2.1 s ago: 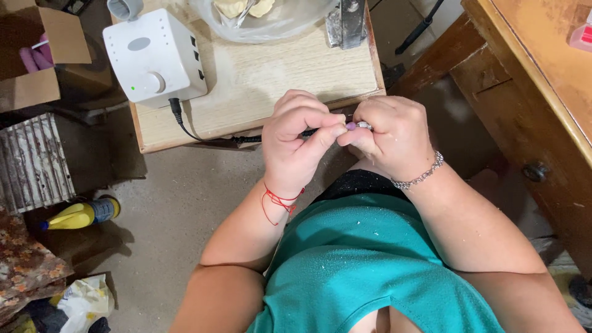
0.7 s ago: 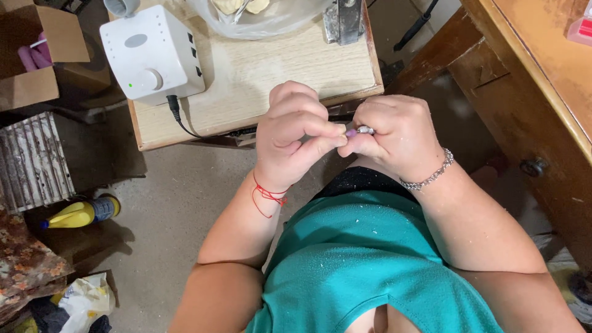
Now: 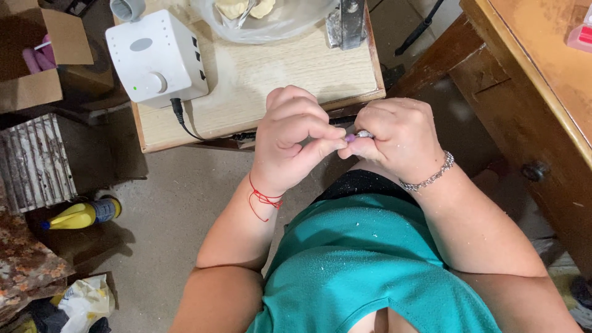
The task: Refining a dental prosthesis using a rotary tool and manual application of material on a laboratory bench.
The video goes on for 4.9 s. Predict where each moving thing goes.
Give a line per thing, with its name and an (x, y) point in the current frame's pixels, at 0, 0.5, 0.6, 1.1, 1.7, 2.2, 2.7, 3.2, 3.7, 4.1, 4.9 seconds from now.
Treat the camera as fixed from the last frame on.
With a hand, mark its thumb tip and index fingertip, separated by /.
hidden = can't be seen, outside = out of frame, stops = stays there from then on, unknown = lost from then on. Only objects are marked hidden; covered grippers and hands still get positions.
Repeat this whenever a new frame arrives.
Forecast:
right hand: (342, 151)/(364, 134) (337, 149)/(358, 144) (337, 150)/(358, 144) (339, 145)/(358, 142) (335, 145)/(360, 138) (337, 147)/(359, 140) (335, 150)/(359, 139) (339, 153)/(360, 132) (337, 152)/(362, 135) (338, 152)/(357, 140) (335, 136)/(354, 137)

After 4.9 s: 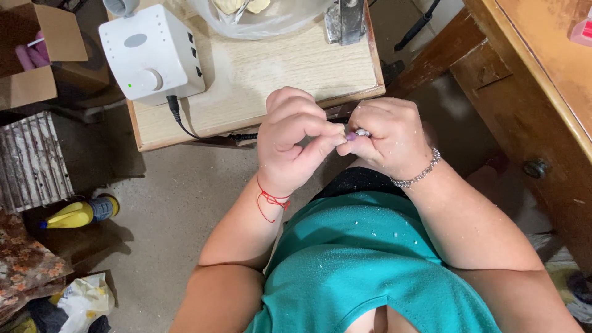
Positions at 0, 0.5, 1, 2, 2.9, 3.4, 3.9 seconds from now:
rotary handpiece with purple bur: (364, 133) (390, 127) (379, 131) (418, 136) (344, 124) (286, 86) (225, 50)
small artificial tooth: (343, 134) (343, 131) (344, 132) (367, 139) hidden hidden hidden
left hand: (346, 132)/(342, 131) (336, 128)/(340, 130) (333, 129)/(336, 136) (365, 143)/(366, 136) (319, 126)/(323, 120) (209, 78)/(211, 81) (211, 87)/(209, 79)
right hand: (335, 136)/(355, 136) (347, 132)/(347, 127) (347, 131)/(348, 132) (365, 133)/(363, 132) (322, 120)/(314, 119) (292, 104)/(294, 84) (236, 67)/(231, 68)

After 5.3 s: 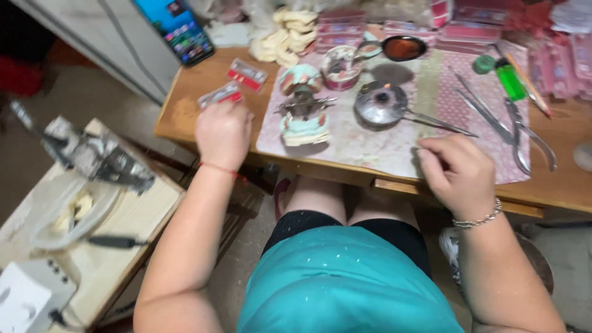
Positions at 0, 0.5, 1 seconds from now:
left hand: (249, 116)/(243, 124) (268, 158)/(256, 113) (105, 204)/(128, 128)
right hand: (423, 150)/(421, 146) (447, 182)/(470, 122) (584, 200)/(568, 177)

